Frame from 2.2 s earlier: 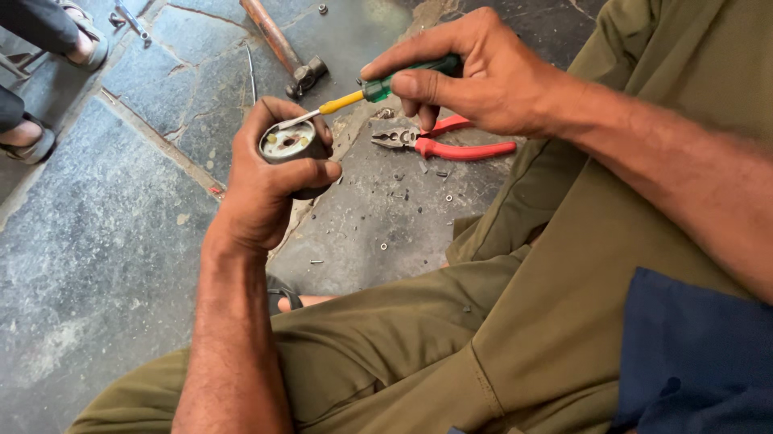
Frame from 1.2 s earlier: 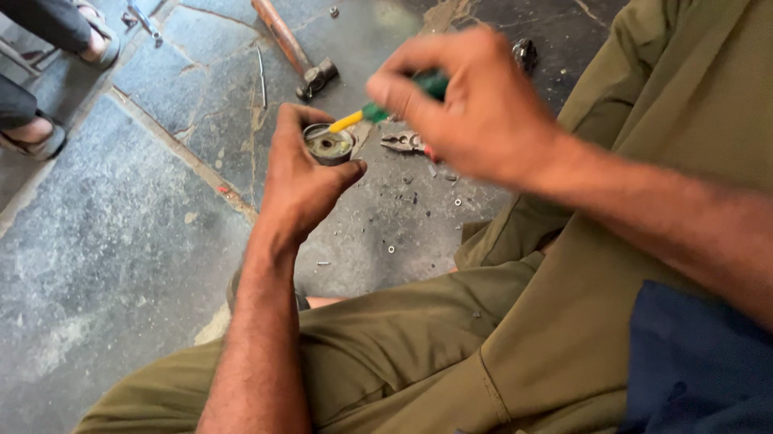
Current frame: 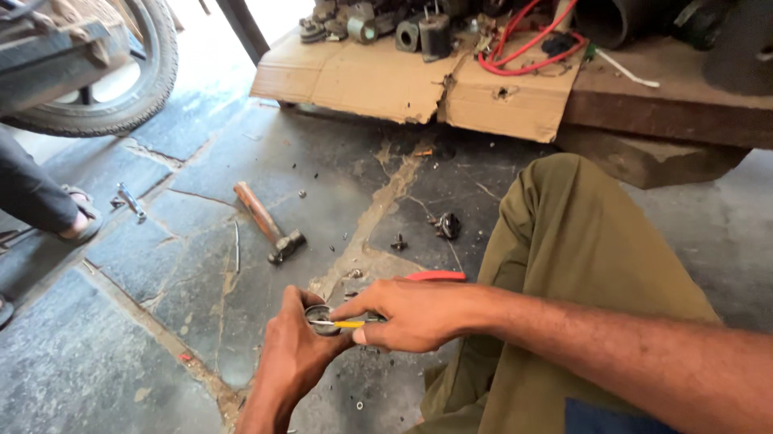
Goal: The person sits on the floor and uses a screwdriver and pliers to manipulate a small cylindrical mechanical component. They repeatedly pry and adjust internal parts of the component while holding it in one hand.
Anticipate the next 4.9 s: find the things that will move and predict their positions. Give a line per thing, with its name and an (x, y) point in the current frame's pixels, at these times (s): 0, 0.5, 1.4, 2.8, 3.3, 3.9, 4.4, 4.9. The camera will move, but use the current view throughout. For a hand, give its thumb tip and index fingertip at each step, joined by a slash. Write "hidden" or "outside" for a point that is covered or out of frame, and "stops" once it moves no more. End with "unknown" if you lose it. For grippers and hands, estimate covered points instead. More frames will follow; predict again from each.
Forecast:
cylindrical metal component: (321, 321) (349, 308) (313, 314) (365, 270) (303, 318) (304, 319) (312, 317) (298, 311)
green and yellow screwdriver: (365, 322) (412, 221) (405, 266) (391, 253) (361, 274) (348, 314) (351, 308) (337, 313)
left hand: (358, 332)/(310, 312) (384, 317)/(343, 295) (296, 278)/(310, 281) (308, 268)/(365, 256) (267, 310)/(294, 292) (268, 299)/(293, 298) (278, 302)/(300, 292) (262, 301)/(288, 288)
right hand: (358, 335)/(332, 311) (403, 227)/(396, 209) (396, 280)/(397, 263) (358, 292)/(375, 254) (353, 289)/(348, 264) (372, 315)/(355, 307) (359, 315)/(362, 297) (345, 322)/(355, 305)

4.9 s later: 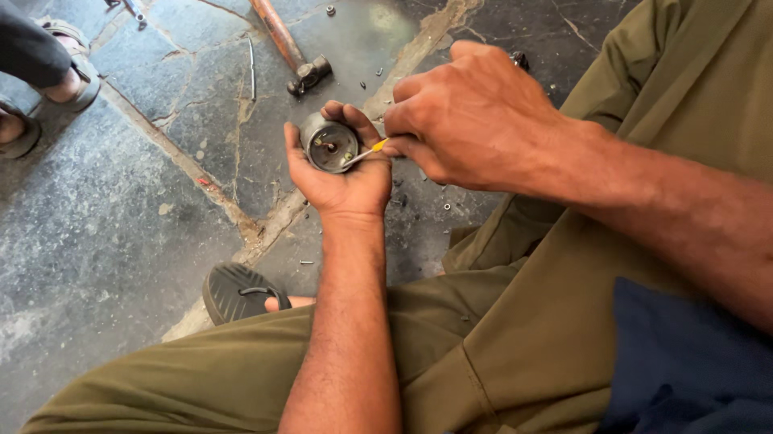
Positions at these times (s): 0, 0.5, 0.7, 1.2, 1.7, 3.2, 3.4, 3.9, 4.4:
cylindrical metal component: (330, 143) (339, 144) (340, 143) (342, 144) (343, 162) (356, 153) (359, 159) (365, 151) (364, 148)
green and yellow screwdriver: (385, 143) (385, 150) (381, 149) (382, 158) (383, 168) (400, 144) (405, 148) (433, 134) (426, 154)
left hand: (289, 124)/(320, 112) (292, 123)/(335, 116) (294, 128)/(338, 117) (292, 126)/(340, 116) (297, 148)/(334, 134) (314, 133)/(358, 125) (317, 139)/(362, 127) (323, 133)/(363, 117) (332, 138)/(363, 116)
right hand: (395, 156)/(408, 137) (395, 155)/(408, 142) (388, 153)/(407, 147) (418, 149)/(430, 151) (412, 161)/(419, 157) (416, 141)/(422, 118) (418, 150)/(424, 130) (435, 152)/(428, 131) (424, 164)/(398, 152)

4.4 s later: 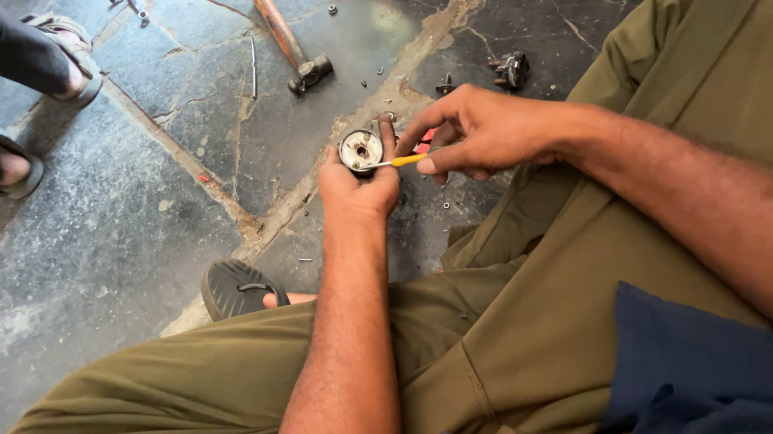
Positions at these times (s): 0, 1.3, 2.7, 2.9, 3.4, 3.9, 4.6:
cylindrical metal component: (361, 152) (342, 151) (319, 145) (317, 150) (325, 146) (344, 146) (336, 143)
green and yellow screwdriver: (423, 158) (390, 148) hidden (418, 24) (382, 134) (400, 131) (416, 135)
left hand: (330, 143)/(361, 121) (294, 142)/(343, 132) (249, 139)/(310, 116) (271, 140)/(315, 122) (278, 158)/(325, 122) (312, 113)/(345, 129) (309, 95)/(322, 114)
right hand: (421, 168)/(395, 156) (400, 153)/(386, 135) (426, 45)/(422, 40) (414, 83)/(417, 61) (402, 149)/(384, 118) (415, 137)/(396, 121) (432, 143)/(418, 118)

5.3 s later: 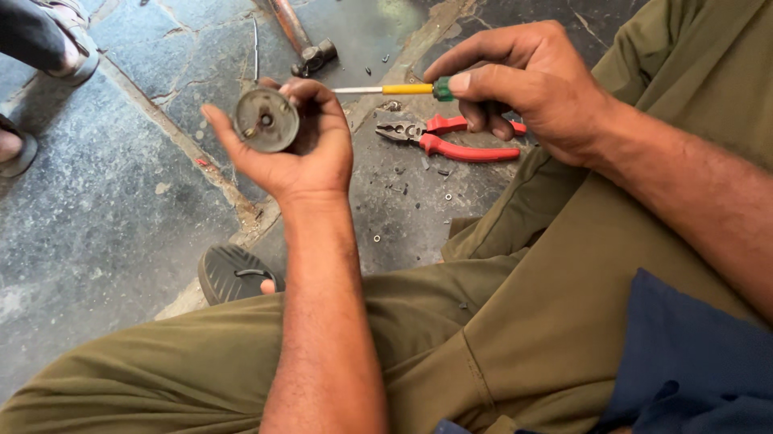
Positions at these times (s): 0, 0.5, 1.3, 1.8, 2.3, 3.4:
cylindrical metal component: (267, 118) (294, 119) (333, 115) (320, 113) (352, 145) (365, 144)
green and yellow screwdriver: (434, 88) (424, 69) (410, 111) (387, 119) (395, 68) (425, 79)
left hand: (200, 108)/(252, 78) (244, 125)/(282, 85) (296, 85)/(329, 90) (299, 68)/(324, 91) (328, 117)/(353, 133) (372, 170)/(350, 130)
right hand: (463, 83)/(437, 78) (444, 84)/(420, 53) (425, 102)/(405, 99) (433, 140)/(390, 114) (405, 82)/(403, 48) (406, 77)/(426, 60)

